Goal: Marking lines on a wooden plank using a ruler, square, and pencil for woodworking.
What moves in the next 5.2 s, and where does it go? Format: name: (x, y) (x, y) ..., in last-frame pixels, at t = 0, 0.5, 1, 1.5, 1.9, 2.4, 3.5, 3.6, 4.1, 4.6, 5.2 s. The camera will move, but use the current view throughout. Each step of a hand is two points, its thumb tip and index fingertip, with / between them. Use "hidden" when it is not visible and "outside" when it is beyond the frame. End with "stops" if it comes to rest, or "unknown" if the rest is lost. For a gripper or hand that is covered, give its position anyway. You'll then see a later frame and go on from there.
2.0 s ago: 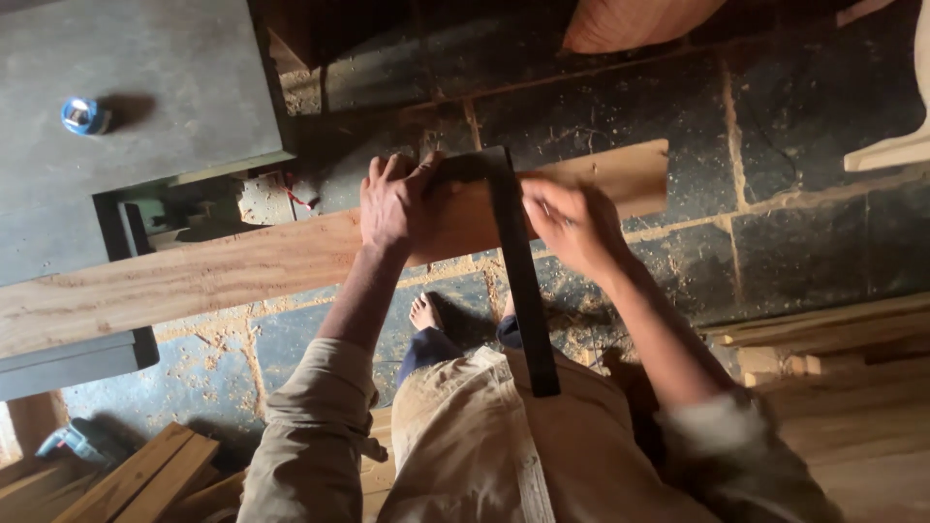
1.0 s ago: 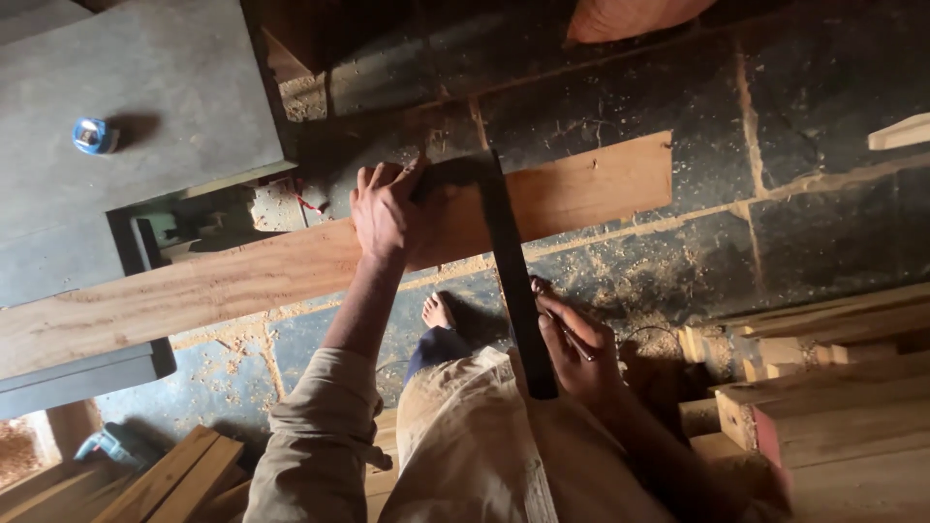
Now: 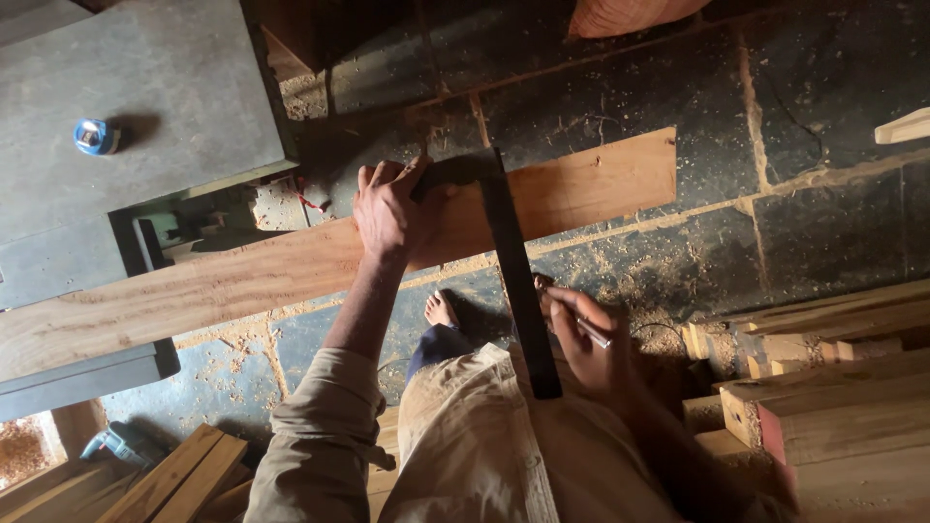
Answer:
thin pencil: (584, 324) (564, 250) (564, 260) (559, 339) (562, 348) (595, 341) (588, 336) (588, 336) (591, 279) (534, 188) hidden
right hand: (556, 306)/(549, 295) (540, 243)/(538, 225) (537, 251)/(543, 264) (538, 319)/(540, 293) (544, 326)/(549, 294) (579, 331)/(577, 306) (566, 320)/(564, 298) (568, 320)/(566, 297) (568, 263)/(569, 249) (523, 188)/(521, 171) (510, 187)/(509, 187)

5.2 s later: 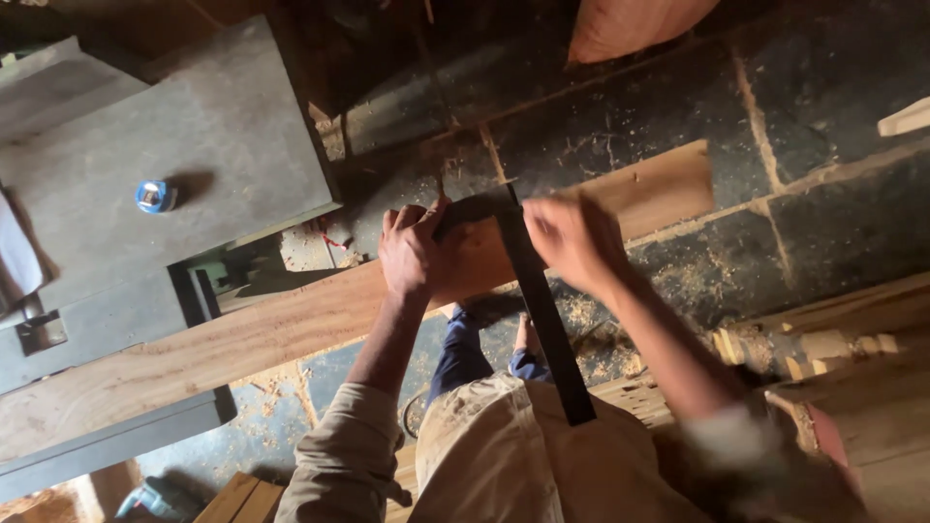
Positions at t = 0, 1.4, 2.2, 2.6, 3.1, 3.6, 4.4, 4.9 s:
black metal try square: (530, 279) (535, 279) (534, 279) (533, 282) (528, 286) (518, 291) (508, 289) (508, 288)
thin pencil: hidden (605, 375) (608, 308) (551, 227) (568, 301) (585, 379) (574, 379) (575, 377)
left hand: (465, 229)/(446, 196) (472, 225)/(452, 195) (470, 225)/(448, 197) (467, 226)/(445, 199) (463, 232)/(443, 199) (456, 234)/(431, 205) (444, 235)/(421, 203) (446, 237)/(423, 203)
right hand: (529, 217)/(528, 217) (576, 357)/(572, 332) (584, 294)/(585, 281) (537, 228)/(532, 208) (534, 229)/(530, 220) (559, 364)/(553, 338) (551, 364)/(544, 342) (553, 365)/(545, 342)

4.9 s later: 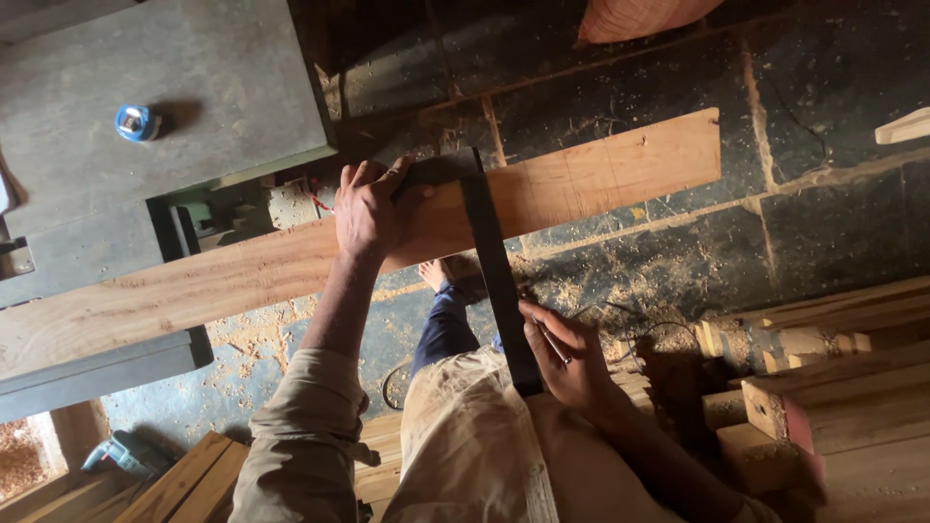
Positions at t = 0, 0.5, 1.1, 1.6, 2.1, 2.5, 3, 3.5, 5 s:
black metal try square: (490, 247) (490, 247) (489, 253) (487, 257) (482, 254) (479, 254) (480, 253) (480, 254) (477, 265)
thin pencil: (551, 340) (552, 336) (513, 185) (504, 144) (534, 344) (532, 353) (539, 345) (559, 322) (493, 160)
left hand: (431, 190)/(409, 154) (429, 189)/(407, 156) (428, 194)/(407, 162) (424, 197)/(405, 163) (422, 195)/(403, 162) (420, 193)/(396, 162) (419, 194)/(398, 160) (419, 195)/(397, 163) (416, 205)/(397, 173)
right hand: (529, 327)/(523, 304) (530, 323)/(525, 302) (499, 186)/(496, 172) (488, 164)/(501, 192) (512, 330)/(508, 306) (508, 336)/(501, 318) (516, 336)/(509, 317) (533, 306)/(524, 287) (476, 178)/(490, 204)

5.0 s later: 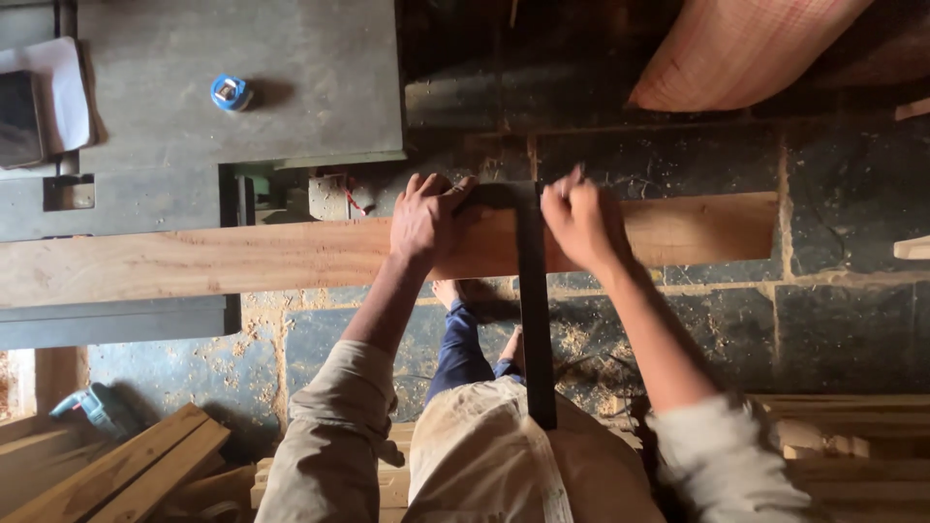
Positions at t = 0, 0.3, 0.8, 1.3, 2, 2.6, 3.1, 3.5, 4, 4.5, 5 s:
black metal try square: (532, 280) (533, 276) (525, 277) (511, 272) (510, 279) (512, 277) (513, 277) (512, 277) (511, 279) (507, 277) (503, 281)
thin pencil: (570, 183) (585, 301) (561, 372) (549, 379) (565, 241) (560, 232) (563, 234) (559, 247) (548, 205) (553, 362) (551, 374)
left hand: (486, 211)/(473, 177) (485, 209)/(471, 175) (477, 209)/(462, 176) (464, 204)/(449, 171) (464, 209)/(450, 176) (467, 208)/(451, 177) (466, 208)/(450, 177) (466, 209)/(451, 177) (462, 211)/(447, 176) (457, 210)/(443, 177) (456, 209)/(439, 176)
right hand: (549, 197)/(557, 224) (554, 279)/(551, 274) (536, 349)/(532, 326) (526, 359)/(518, 342) (549, 234)/(548, 216) (544, 231)/(543, 207) (545, 232)/(543, 207) (538, 245)/(532, 227) (529, 202)/(527, 211) (532, 348)/(528, 323) (529, 362)/(524, 336)

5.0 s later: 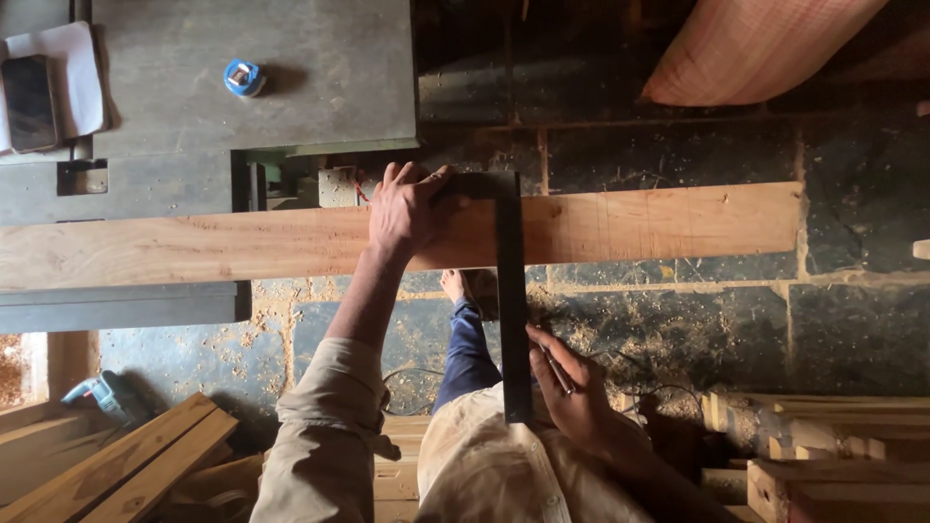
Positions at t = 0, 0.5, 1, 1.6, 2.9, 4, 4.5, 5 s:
black metal try square: (510, 273) (509, 271) (510, 273) (509, 277) (486, 276) stops
thin pencil: (557, 368) (564, 367) (582, 303) (560, 303) (522, 374) (524, 377) (560, 317) (533, 264)
left hand: (464, 201)/(448, 167) (465, 201)/(449, 168) (464, 201)/(448, 169) (463, 204)/(445, 168) (445, 210)/(425, 172) stops
right hand: (535, 355)/(530, 330) (542, 350)/(535, 327) (560, 293)/(556, 272) (540, 286)/(538, 298) (501, 364)/(497, 351) (502, 373)/(495, 359) (533, 309)/(525, 294) (515, 263)/(511, 247)

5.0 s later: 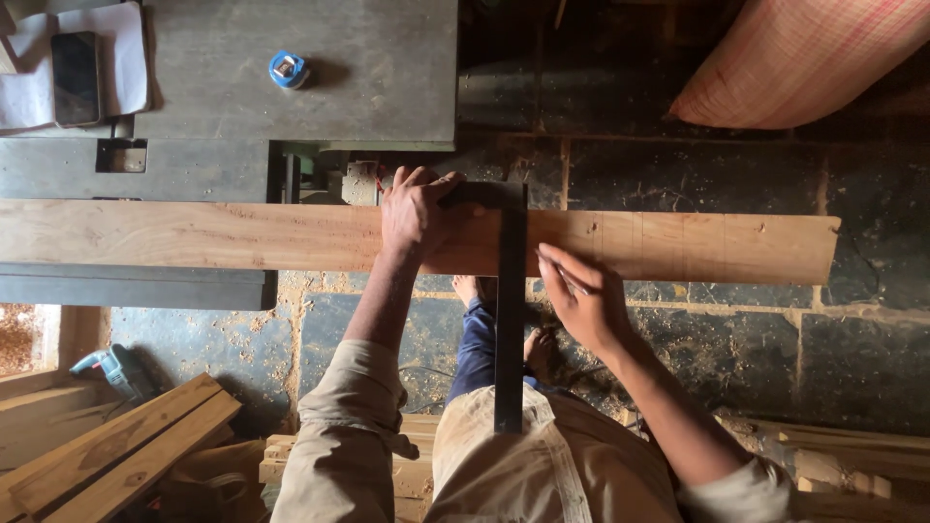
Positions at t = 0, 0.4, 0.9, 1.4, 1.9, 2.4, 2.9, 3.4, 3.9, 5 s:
thin pencil: (565, 272) (574, 269) (552, 356) (546, 366) (560, 360) (560, 352) (562, 350) (565, 342) (568, 342) (560, 251)
right hand: (547, 269)/(544, 253) (546, 267)/(540, 260) (528, 344)/(519, 322) (521, 361)/(512, 342) (533, 353)/(522, 338) (538, 346)/(530, 332) (539, 344)/(531, 328) (543, 338)/(534, 321) (544, 336)/(535, 319) (537, 244)/(535, 239)

